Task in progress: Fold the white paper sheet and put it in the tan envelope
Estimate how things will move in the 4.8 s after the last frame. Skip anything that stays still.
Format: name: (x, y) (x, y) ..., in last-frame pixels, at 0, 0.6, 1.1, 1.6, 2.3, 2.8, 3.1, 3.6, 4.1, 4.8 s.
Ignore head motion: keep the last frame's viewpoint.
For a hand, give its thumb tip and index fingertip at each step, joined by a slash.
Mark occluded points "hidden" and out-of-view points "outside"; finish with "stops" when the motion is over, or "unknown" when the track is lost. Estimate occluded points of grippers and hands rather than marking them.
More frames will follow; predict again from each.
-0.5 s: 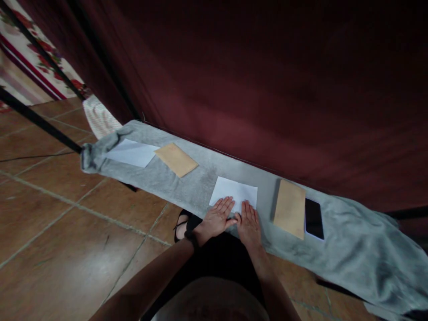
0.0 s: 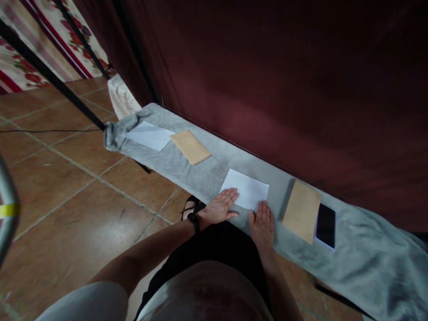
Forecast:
right hand: (252, 214)/(261, 203) (252, 202)/(255, 191) (250, 189)/(253, 180) (258, 190)/(265, 183) (243, 198)/(248, 189) (255, 203)/(263, 195) (259, 202)/(267, 195) (247, 186)/(249, 179) (251, 185)/(255, 178) (259, 197)/(266, 189)

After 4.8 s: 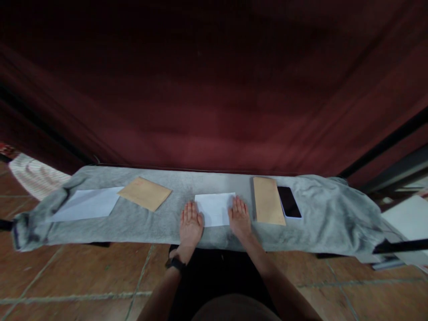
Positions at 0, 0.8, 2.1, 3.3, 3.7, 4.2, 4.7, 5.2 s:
left hand: (199, 216)/(195, 204) (199, 217)/(194, 209) (209, 237)/(222, 229) (216, 230)/(219, 217) (225, 215)/(226, 204) (219, 207)/(222, 198) (205, 201)/(205, 191) (218, 230)/(217, 215)
right hand: (230, 210)/(233, 199) (229, 223)/(232, 210) (217, 221)/(213, 213) (221, 233)/(218, 221) (221, 235)/(221, 222) (220, 234)/(220, 219) stops

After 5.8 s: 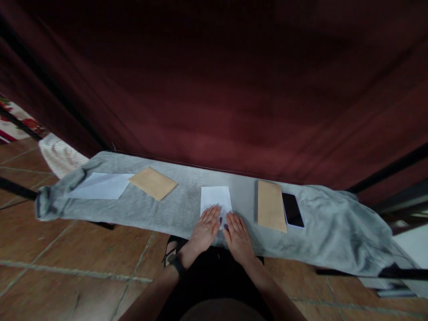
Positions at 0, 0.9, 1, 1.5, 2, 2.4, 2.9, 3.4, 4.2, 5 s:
left hand: (218, 224)/(220, 209) (213, 204)/(213, 194) (210, 202)/(209, 192) (202, 202)/(201, 192) (212, 223)/(212, 209) (207, 225)/(205, 211) (206, 229)/(209, 222) unknown
right hand: (226, 232)/(227, 218) (219, 201)/(219, 193) (222, 198)/(223, 190) (226, 197)/(229, 189) (224, 222)/(225, 208) (230, 225)/(231, 212) (230, 230)/(229, 218) (229, 234)/(226, 220) (242, 204)/(233, 201) (226, 226)/(233, 213)

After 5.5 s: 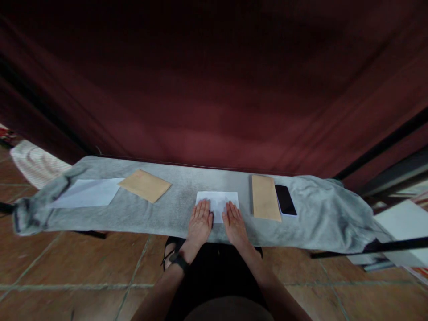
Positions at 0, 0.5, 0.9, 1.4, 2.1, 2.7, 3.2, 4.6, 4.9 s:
white paper sheet: (217, 207) (217, 207) (217, 207) (217, 207) (217, 207) (213, 183) (223, 203) (219, 207) (219, 207)
left hand: (208, 216)/(207, 203) (212, 206)/(212, 196) (205, 205)/(202, 194) (208, 214)/(209, 200) (197, 216)/(192, 206) (197, 196)/(199, 190) (207, 212)/(202, 199) (224, 212)/(222, 201) (218, 209)/(218, 197)
right hand: (224, 216)/(227, 205) (219, 203)/(221, 194) (226, 201)/(232, 193) (222, 209)/(226, 199) (229, 219)/(234, 206) (224, 201)/(220, 191) (233, 209)/(230, 212) (232, 224)/(237, 211) (226, 215)/(229, 204)

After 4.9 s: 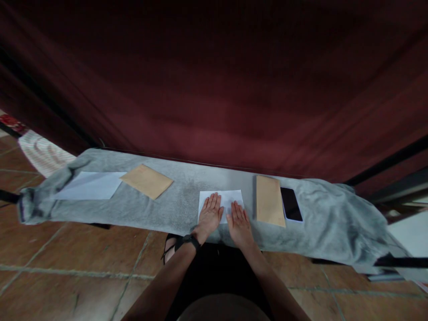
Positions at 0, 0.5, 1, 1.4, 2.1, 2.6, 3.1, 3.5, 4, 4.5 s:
left hand: (220, 209)/(220, 197) (216, 205)/(217, 194) (206, 206)/(201, 195) (203, 214)/(200, 202) (210, 230)/(206, 214) (206, 227)/(203, 211) (193, 219)/(193, 208) unknown
right hand: (228, 217)/(231, 205) (223, 203)/(225, 193) (230, 205)/(239, 195) (231, 217)/(236, 204) (239, 211)/(244, 204) (236, 200)/(235, 199) (230, 222)/(223, 221) (231, 220)/(227, 217) (230, 205)/(228, 194) (223, 220)/(219, 209)

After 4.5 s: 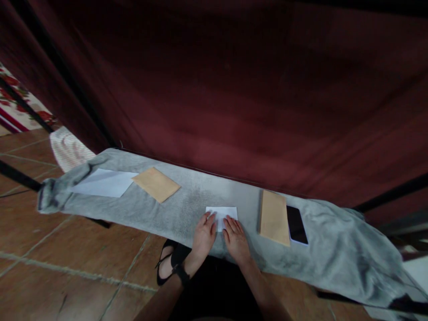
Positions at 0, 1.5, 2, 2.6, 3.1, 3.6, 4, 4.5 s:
left hand: (213, 225)/(216, 215) (224, 222)/(222, 209) (221, 230)/(219, 214) (215, 227)/(222, 223) (217, 226)/(215, 216) (204, 222)/(208, 205) (205, 221)/(210, 208) (221, 227)/(224, 213)
right hand: (226, 231)/(223, 220) (232, 238)/(230, 225) (235, 219)/(235, 208) (224, 230)/(220, 220) (229, 222)/(228, 219) (241, 228)/(242, 221) (242, 230)/(239, 223) (225, 221)/(223, 213)

